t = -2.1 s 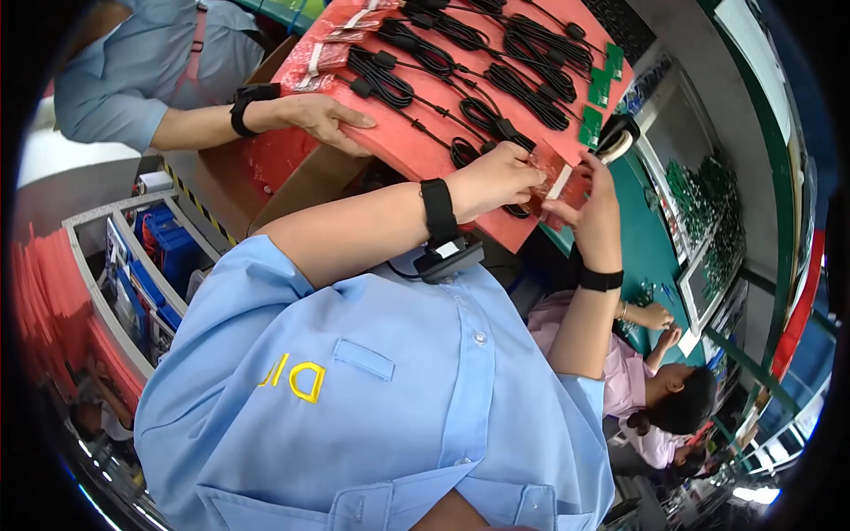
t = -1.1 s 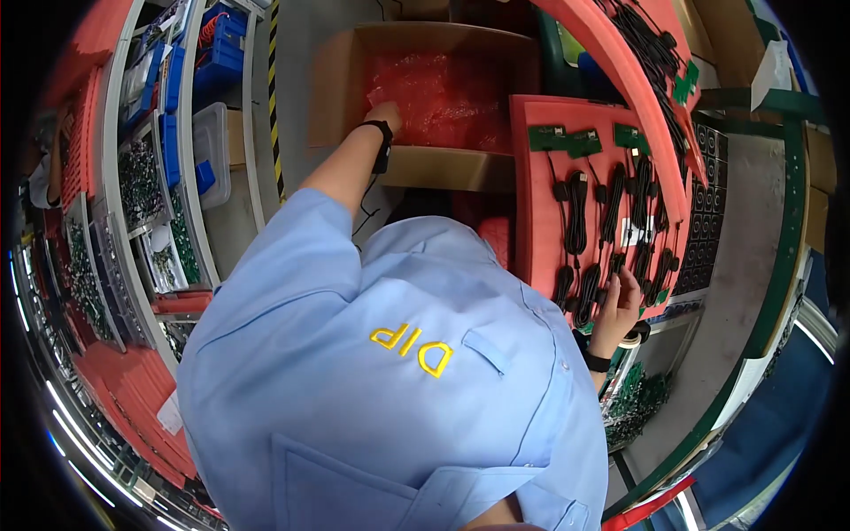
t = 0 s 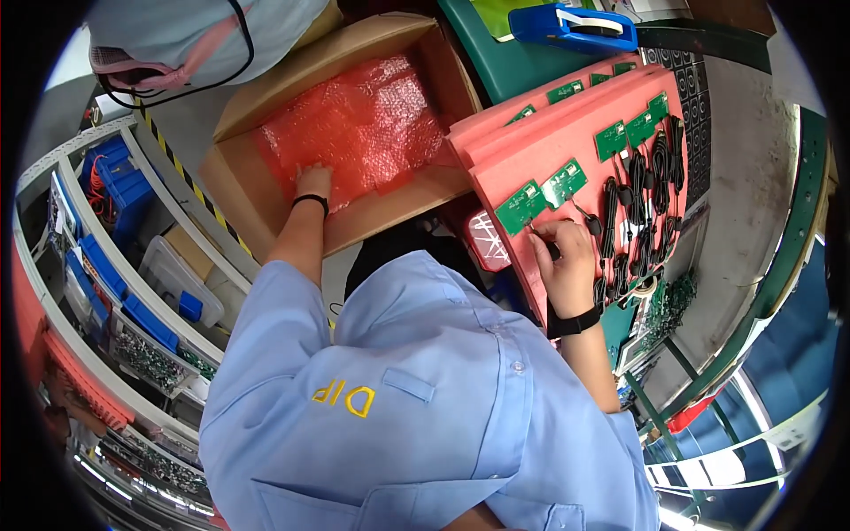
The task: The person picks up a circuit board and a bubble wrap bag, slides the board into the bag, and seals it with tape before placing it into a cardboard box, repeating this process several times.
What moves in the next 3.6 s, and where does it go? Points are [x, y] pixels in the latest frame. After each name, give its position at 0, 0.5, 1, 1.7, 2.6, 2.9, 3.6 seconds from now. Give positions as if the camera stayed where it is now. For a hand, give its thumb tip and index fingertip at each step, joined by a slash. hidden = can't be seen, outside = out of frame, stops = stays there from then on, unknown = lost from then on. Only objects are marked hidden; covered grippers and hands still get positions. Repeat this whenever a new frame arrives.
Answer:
green circuit board with black cable: [521, 207] [553, 206] [583, 220] [611, 266] [596, 266] [577, 237] [547, 210]
pink bubble wrap bag: hidden [336, 162] [525, 204] [438, 139] [522, 222] [484, 200] [490, 155]
pink foam sheet: [591, 186] [591, 186] [629, 192] [637, 191] [633, 184] [620, 190] [584, 204]
pink foam sheet: [531, 127] [531, 127] [574, 123] [530, 190] [564, 133] [531, 156] hidden
left hand: [326, 174]/[325, 167] [332, 150]/[339, 139] [532, 233]/[511, 163] [449, 132]/[451, 130] [518, 239]/[503, 161] [478, 215]/[456, 144] [480, 153]/[488, 131]
right hand: [538, 237]/[544, 230] [551, 236]/[553, 230] [570, 243]/[576, 240] [569, 256]/[606, 237] [564, 256]/[596, 246] [544, 243]/[573, 241] [550, 248]/[562, 239]

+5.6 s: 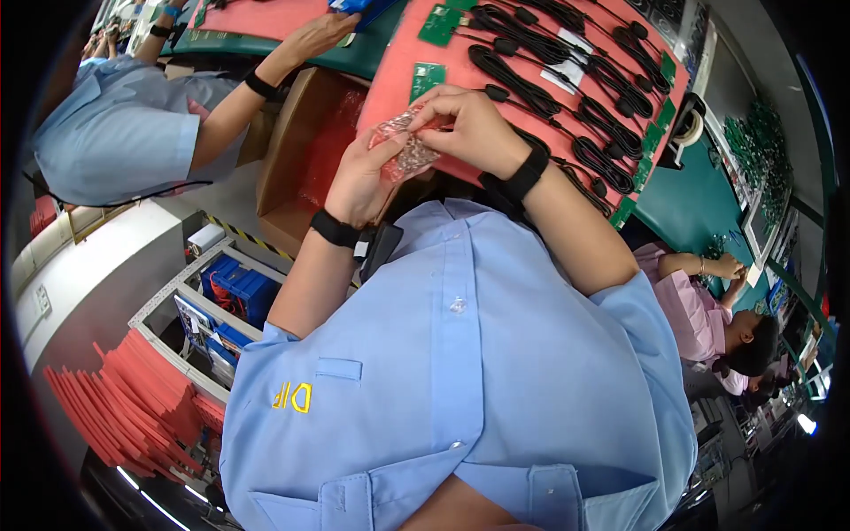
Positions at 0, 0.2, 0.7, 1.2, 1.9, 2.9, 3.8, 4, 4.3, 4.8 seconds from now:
green circuit board with black cable: [404, 149] [378, 140] [370, 121] [395, 119] [403, 137] [398, 122] stops
green circuit board with black cable: [428, 80] [428, 80] [428, 80] [428, 80] [428, 80] [428, 80] [442, 108] [428, 101] [420, 105] [418, 115]
pink bubble wrap bag: [404, 149] [378, 140] [370, 121] [395, 117] [403, 137] [398, 122] stops
pink bubble wrap bag: hidden hidden hidden hidden hidden hidden [413, 94] [431, 111] [428, 110] [423, 114]
strip of white tape: hidden hidden hidden [670, 176] [404, 135] [405, 118] stops
left hand: [400, 134]/[412, 127] [378, 134]/[387, 123] [372, 116]/[379, 104] [390, 110]/[395, 97] [393, 133]/[406, 122] [338, 191]/[334, 184] [403, 79]/[412, 67] [406, 80]/[427, 72] [410, 91]/[427, 82] [401, 104]/[424, 85]
right hand: [425, 137]/[416, 128] [526, 111]/[527, 99] [672, 151]/[663, 151] [665, 177]/[663, 175] [420, 132]/[410, 92] [460, 86]/[454, 70] [479, 100]/[480, 91] [466, 107]/[464, 98] [460, 104]/[455, 97] [445, 105]/[444, 69]

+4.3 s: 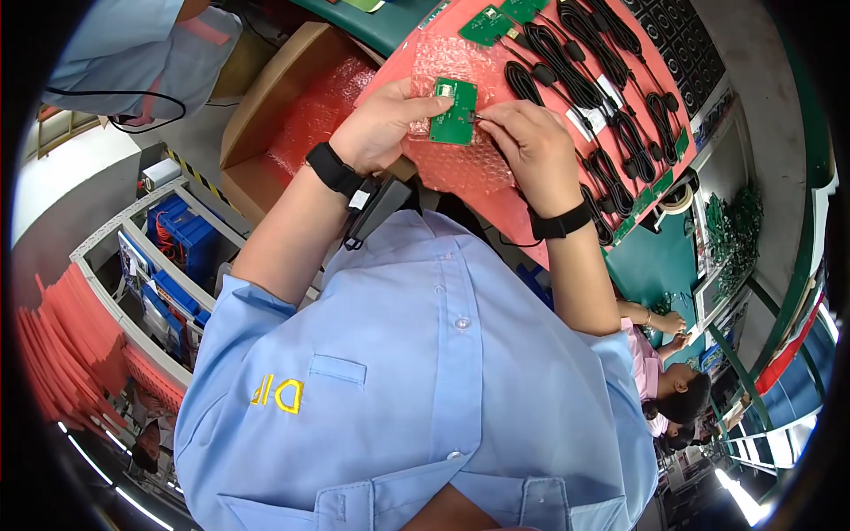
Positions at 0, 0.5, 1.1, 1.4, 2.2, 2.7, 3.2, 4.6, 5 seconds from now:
green circuit board with black cable: [453, 112] [448, 123] [432, 115] [425, 98] [449, 104] [446, 119] [483, 91] hidden hidden
green circuit board with black cable: [486, 25] [486, 25] [486, 25] [486, 25] [486, 25] [486, 25] [486, 25] [534, 81] [465, 89]
pink bubble wrap bag: [458, 119] [454, 124] [441, 117] [438, 101] [452, 105] [445, 119] [489, 93] hidden hidden
pink bubble wrap bag: hidden hidden hidden hidden hidden hidden hidden [437, 88] [459, 112]
strip of white tape: hidden hidden hidden hidden [630, 203] [456, 113] [498, 92] hidden hidden
left hand: [449, 93]/[467, 88] [438, 108]/[466, 93] [434, 95]/[442, 92] [427, 87]/[434, 79] [439, 101]/[447, 90] [437, 115]/[449, 105] [385, 101]/[379, 101] [423, 81]/[448, 60] [458, 90]/[483, 82]
right hand: [494, 125]/[492, 117] [479, 121]/[493, 83] [565, 153]/[570, 141] [669, 226]/[663, 224] [631, 211]/[626, 197] [467, 131]/[487, 84] [482, 116]/[493, 78] [538, 93]/[546, 87] [503, 110]/[506, 99]

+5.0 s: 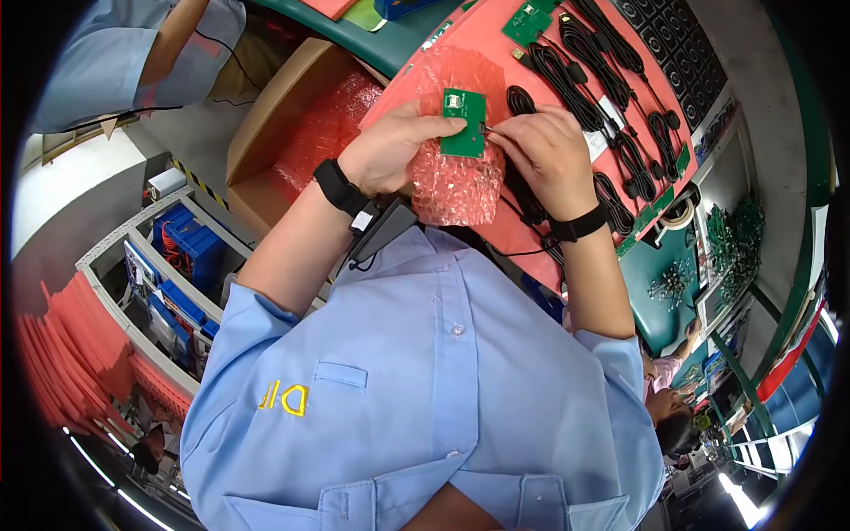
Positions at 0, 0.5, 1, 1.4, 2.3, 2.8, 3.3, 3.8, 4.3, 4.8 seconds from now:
green circuit board with black cable: [464, 122] [468, 131] [468, 145] [462, 127] [438, 116] [461, 128] [448, 135] [425, 119] [466, 78] [470, 80]
pink bubble wrap bag: [458, 146] [465, 118] [461, 144] [456, 126] [432, 114] [460, 124] [445, 133] [419, 117] [479, 82] [488, 83]
strip of white tape: hidden hidden hidden hidden hidden [464, 135] [452, 140] [436, 125] [474, 79] [473, 79]
left hand: [457, 124]/[482, 114] [459, 122]/[482, 101] [457, 117]/[467, 120] [452, 122]/[456, 100] [432, 110]/[443, 96] [451, 135]/[458, 112] [432, 132]/[448, 118] [421, 119]/[436, 106] [305, 116]/[300, 110] [330, 146]/[323, 141]
right hand: [502, 141]/[505, 131] [484, 150]/[494, 110] [501, 144]/[484, 135] [612, 177]/[613, 166] [635, 250]/[633, 251] [475, 143]/[501, 102] [460, 165]/[457, 107] [440, 164]/[451, 103] [484, 107]/[499, 61] [516, 118]/[516, 93]

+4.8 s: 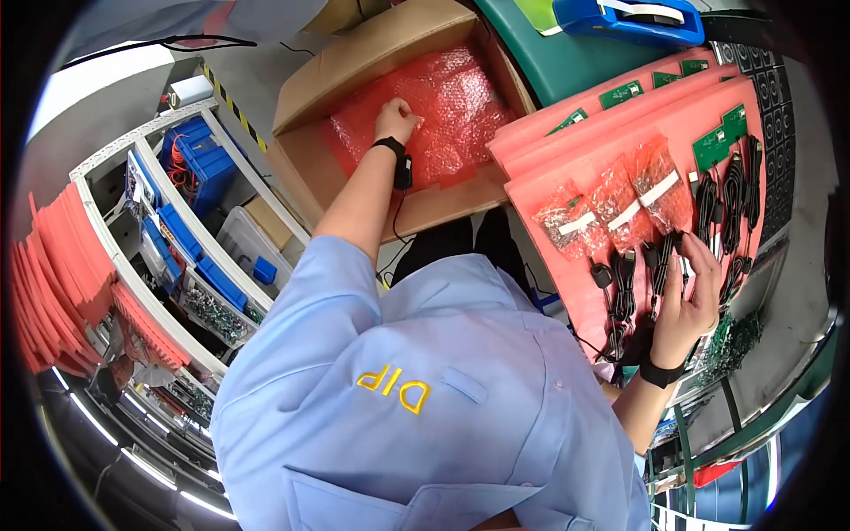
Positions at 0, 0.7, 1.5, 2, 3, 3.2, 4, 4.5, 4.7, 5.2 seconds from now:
green circuit board with black cable: [712, 149] [712, 149] [726, 180] [672, 200] [662, 240] [659, 238] [643, 181] [649, 188] [658, 213] [658, 235]
pink bubble wrap bag: hidden [535, 240] [641, 176] [668, 220] [667, 243] [663, 243] [647, 186] [651, 192] [660, 216] [659, 236]
strip of white tape: hidden hidden hidden hidden hidden hidden [671, 317] [656, 330] [680, 350] [651, 226]
left hand: [410, 114]/[402, 105] [524, 182]/[557, 135] [636, 178]/[655, 154] [673, 213]/[685, 205] [688, 247]/[691, 226] [697, 228]/[696, 234] [658, 187]/[660, 181] [655, 200]/[655, 186] [660, 222]/[665, 205] [653, 245]/[660, 234]
right hand: [674, 257]/[687, 235] [565, 252]/[569, 235] [725, 210]/[729, 205] [685, 226]/[691, 219] [686, 244]/[691, 236] [681, 249]/[676, 243] [680, 323]/[673, 317] [658, 333]/[656, 331] [684, 355]/[685, 346] [657, 261]/[700, 239]

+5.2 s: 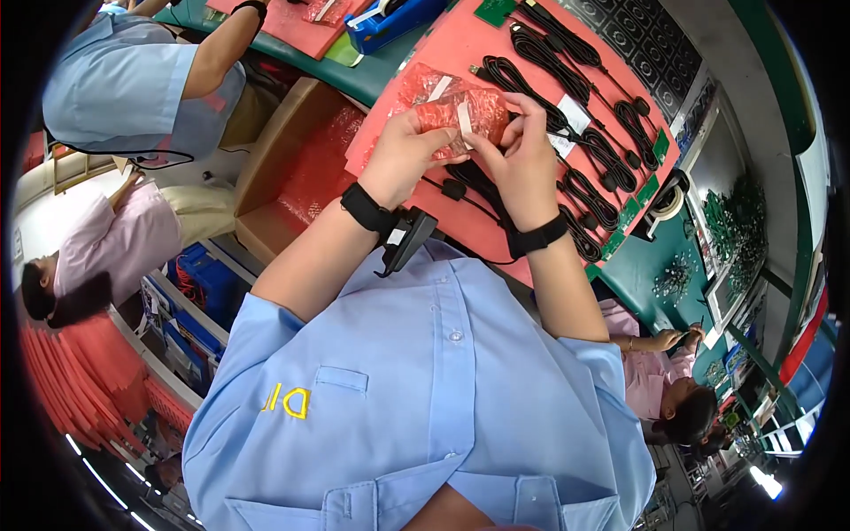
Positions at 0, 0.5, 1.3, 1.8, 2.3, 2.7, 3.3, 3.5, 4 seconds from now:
green circuit board with black cable: [462, 119] [481, 85] [468, 68] stops
green circuit board with black cable: [495, 9] [495, 9] [495, 9] [495, 9] [500, 12] [483, 80] [480, 79] [482, 85] [485, 112]
pink bubble wrap bag: [462, 119] [481, 85] [468, 68] stops
pink bubble wrap bag: hidden hidden [330, 156] [390, 96] [427, 77] [473, 83] [477, 76] [484, 84] [485, 112]
strip of white tape: [465, 122] [493, 86] [461, 66] stops
left hand: [453, 127]/[463, 118] [403, 103]/[403, 94] [327, 158]/[331, 144] [393, 103]/[404, 83] [415, 71]/[431, 57] [462, 58]/[491, 59] [482, 75]/[495, 61] [487, 80]/[498, 60] [473, 87]/[462, 90]
right hand: [477, 138]/[505, 95] [477, 107]/[488, 84] [470, 100]/[468, 78] [484, 22]/[493, 22] [523, 22]/[531, 23] [517, 86]/[517, 77] [504, 111]/[511, 75] [517, 72]/[530, 52] [520, 100]/[509, 96]

